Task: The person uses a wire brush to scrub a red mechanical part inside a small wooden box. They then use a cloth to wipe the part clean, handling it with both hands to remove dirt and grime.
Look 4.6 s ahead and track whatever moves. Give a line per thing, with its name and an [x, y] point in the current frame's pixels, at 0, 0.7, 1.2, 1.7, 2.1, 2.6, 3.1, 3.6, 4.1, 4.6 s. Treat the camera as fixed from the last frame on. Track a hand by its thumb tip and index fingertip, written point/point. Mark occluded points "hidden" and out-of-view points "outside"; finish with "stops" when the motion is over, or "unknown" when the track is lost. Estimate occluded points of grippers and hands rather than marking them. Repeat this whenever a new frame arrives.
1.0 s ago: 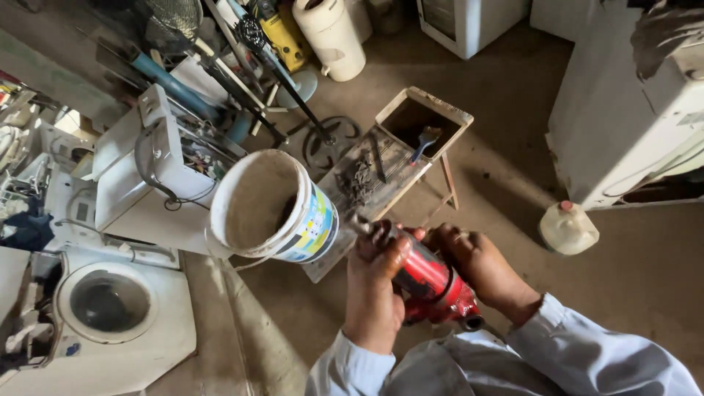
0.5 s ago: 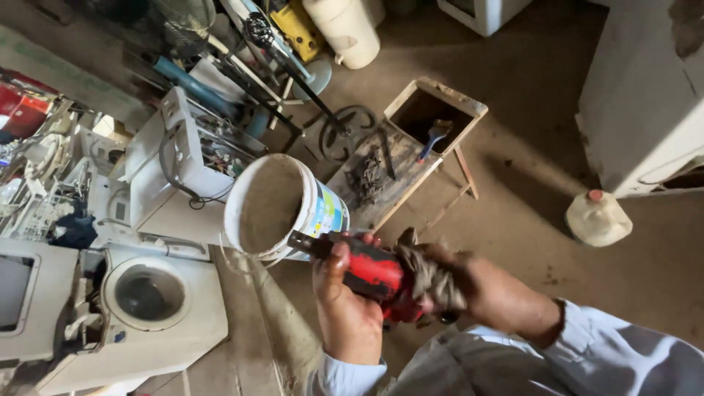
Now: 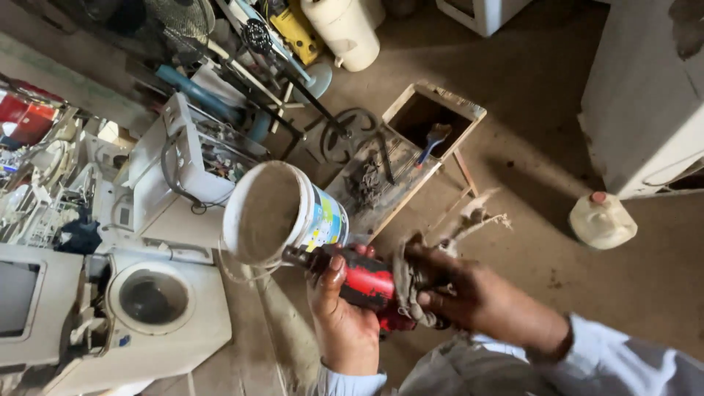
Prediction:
red metal mechanical part: [368, 284] [380, 288] [382, 279] [391, 268] [388, 275] [387, 277] [422, 302] [437, 321] [444, 322] [473, 321]
dirty beige cloth: [416, 280] [429, 290] [443, 258] [461, 278] [476, 271] [435, 277] [488, 321] [465, 281] [467, 284] [464, 251]
left hand: [340, 265]/[337, 249] [350, 265]/[351, 250] [336, 257]/[333, 248] [351, 252]/[340, 227] [357, 262]/[347, 231] [362, 269]/[345, 237] [390, 315]/[379, 251] [399, 331]/[399, 255] [431, 343]/[419, 263] [491, 353]/[468, 274]
right hand: [420, 300]/[405, 248] [450, 300]/[415, 266] [462, 264]/[460, 279] [453, 318]/[459, 272] [472, 335]/[455, 329] [445, 313]/[430, 267] [478, 298]/[438, 284] [468, 285]/[443, 256] [472, 290]/[442, 265] [456, 258]/[458, 274]

